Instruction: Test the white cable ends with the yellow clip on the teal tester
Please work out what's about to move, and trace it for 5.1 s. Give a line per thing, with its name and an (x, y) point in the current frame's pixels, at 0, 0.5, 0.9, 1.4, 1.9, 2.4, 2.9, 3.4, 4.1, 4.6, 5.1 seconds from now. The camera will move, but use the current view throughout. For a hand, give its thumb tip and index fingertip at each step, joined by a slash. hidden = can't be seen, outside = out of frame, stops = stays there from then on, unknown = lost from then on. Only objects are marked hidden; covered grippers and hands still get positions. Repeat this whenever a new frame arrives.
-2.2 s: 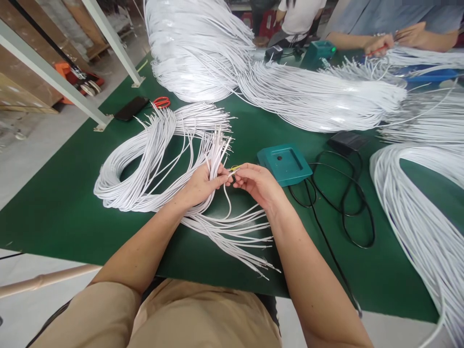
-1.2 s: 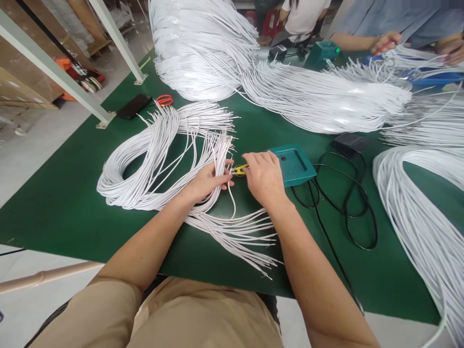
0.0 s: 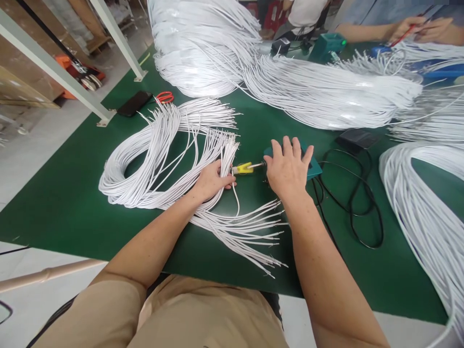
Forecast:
single white cable: (236, 197) (233, 174) (233, 173) (234, 196) (236, 198) (236, 199) (238, 200) (233, 198) (234, 198) (235, 197) (232, 174)
left hand: (235, 179)/(231, 169) (235, 172)/(229, 159) (235, 173)/(231, 159) (238, 178)/(236, 163) (238, 180)/(239, 162) (238, 181)/(240, 164) (242, 183)/(240, 166) (235, 177)/(234, 164) (234, 178)/(230, 165) (234, 178)/(230, 167) (234, 174)/(229, 161)
right hand: (266, 156)/(268, 142) (226, 190)/(226, 193) (232, 181)/(232, 190) (240, 172)/(237, 173) (242, 167)/(238, 170) (245, 167)/(242, 171) (234, 171)/(239, 178) (244, 168)/(241, 172) (254, 165)/(249, 166) (265, 156)/(266, 145) (223, 191)/(224, 192)

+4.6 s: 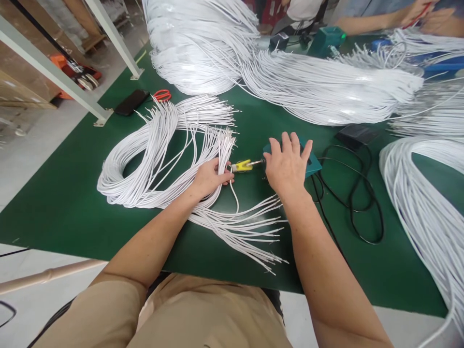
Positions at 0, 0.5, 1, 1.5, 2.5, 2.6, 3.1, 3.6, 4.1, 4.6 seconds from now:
single white cable: (235, 195) (231, 172) hidden hidden hidden hidden hidden hidden hidden hidden
single white cable: hidden hidden (236, 178) (229, 184) (230, 195) stops
right hand: (265, 153)/(265, 142) (222, 189)/(224, 190) (234, 193)/(233, 204) (234, 178)/(235, 188) (244, 161)/(248, 171) (247, 158)/(246, 170) (244, 164)/(243, 169) (245, 165)/(241, 168) (241, 164)/(239, 163) (242, 166)/(242, 165)

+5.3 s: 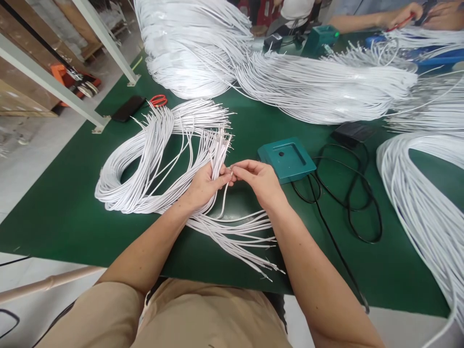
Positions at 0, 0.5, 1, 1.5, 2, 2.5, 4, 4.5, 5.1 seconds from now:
left hand: (234, 175)/(223, 174) (232, 175)/(224, 175) (233, 174)/(222, 173) (234, 173)/(225, 170) (231, 178)/(234, 164) (228, 173)/(224, 163) (226, 174)/(222, 164) (225, 167)/(226, 166) (231, 173)/(226, 169)
right hand: (232, 169)/(232, 169) (233, 170)/(233, 169) (236, 167)/(231, 166) (236, 167)/(234, 169) (231, 170)/(231, 173) (245, 165)/(242, 165) (222, 186)/(222, 187) (215, 214)/(218, 219) (232, 169)/(236, 176)

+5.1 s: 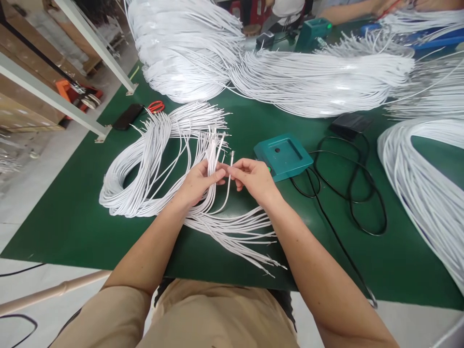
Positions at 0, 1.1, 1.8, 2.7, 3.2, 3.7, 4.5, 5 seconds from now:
right hand: (226, 168)/(231, 174) (230, 166)/(229, 163) (231, 166)/(231, 167) (232, 171)/(231, 178) (242, 166)/(241, 167) (244, 163)/(241, 165) (226, 174)/(225, 171) (220, 202)/(224, 212)

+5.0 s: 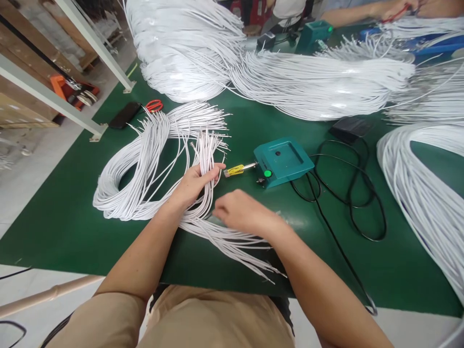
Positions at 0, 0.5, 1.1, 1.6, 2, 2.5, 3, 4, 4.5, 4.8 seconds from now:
left hand: (221, 169)/(223, 166) (223, 172)/(217, 170) (231, 182)/(218, 173) (231, 181)/(219, 173) (229, 181)/(219, 173) (229, 182)/(219, 173) (230, 181)/(219, 173) (227, 179)/(218, 176) (228, 179)/(226, 166) (228, 182)/(230, 166)
right hand: (220, 206)/(223, 217) (225, 176)/(230, 184) (220, 178)/(228, 176) (241, 165)/(239, 172) (222, 176)/(230, 177) (224, 171)/(229, 177) (228, 172)/(228, 173) (230, 178)/(235, 182) (229, 172)/(228, 176) (232, 172)/(230, 180)

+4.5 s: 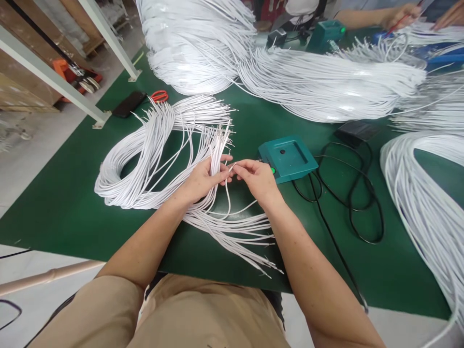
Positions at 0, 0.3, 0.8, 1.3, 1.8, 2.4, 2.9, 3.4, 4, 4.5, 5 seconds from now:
single white cable: hidden hidden hidden hidden hidden hidden hidden (231, 185) (230, 193) stops
left hand: (232, 173)/(230, 160) (232, 176)/(234, 161) (228, 174)/(227, 161) (228, 175)/(225, 163) (229, 178)/(225, 166) (226, 172)/(223, 158) (227, 167)/(228, 160) (231, 168)/(227, 166) (237, 173)/(226, 169) (236, 178)/(229, 175) (235, 174)/(227, 169)
right hand: (234, 167)/(232, 171) (236, 167)/(234, 175) (248, 163)/(243, 162) (248, 164)/(244, 165) (250, 159)/(249, 154) (224, 179)/(224, 177) (224, 195)/(226, 207) (233, 163)/(237, 168) (235, 160)/(234, 164) (237, 153)/(236, 167) (238, 156)/(234, 167)

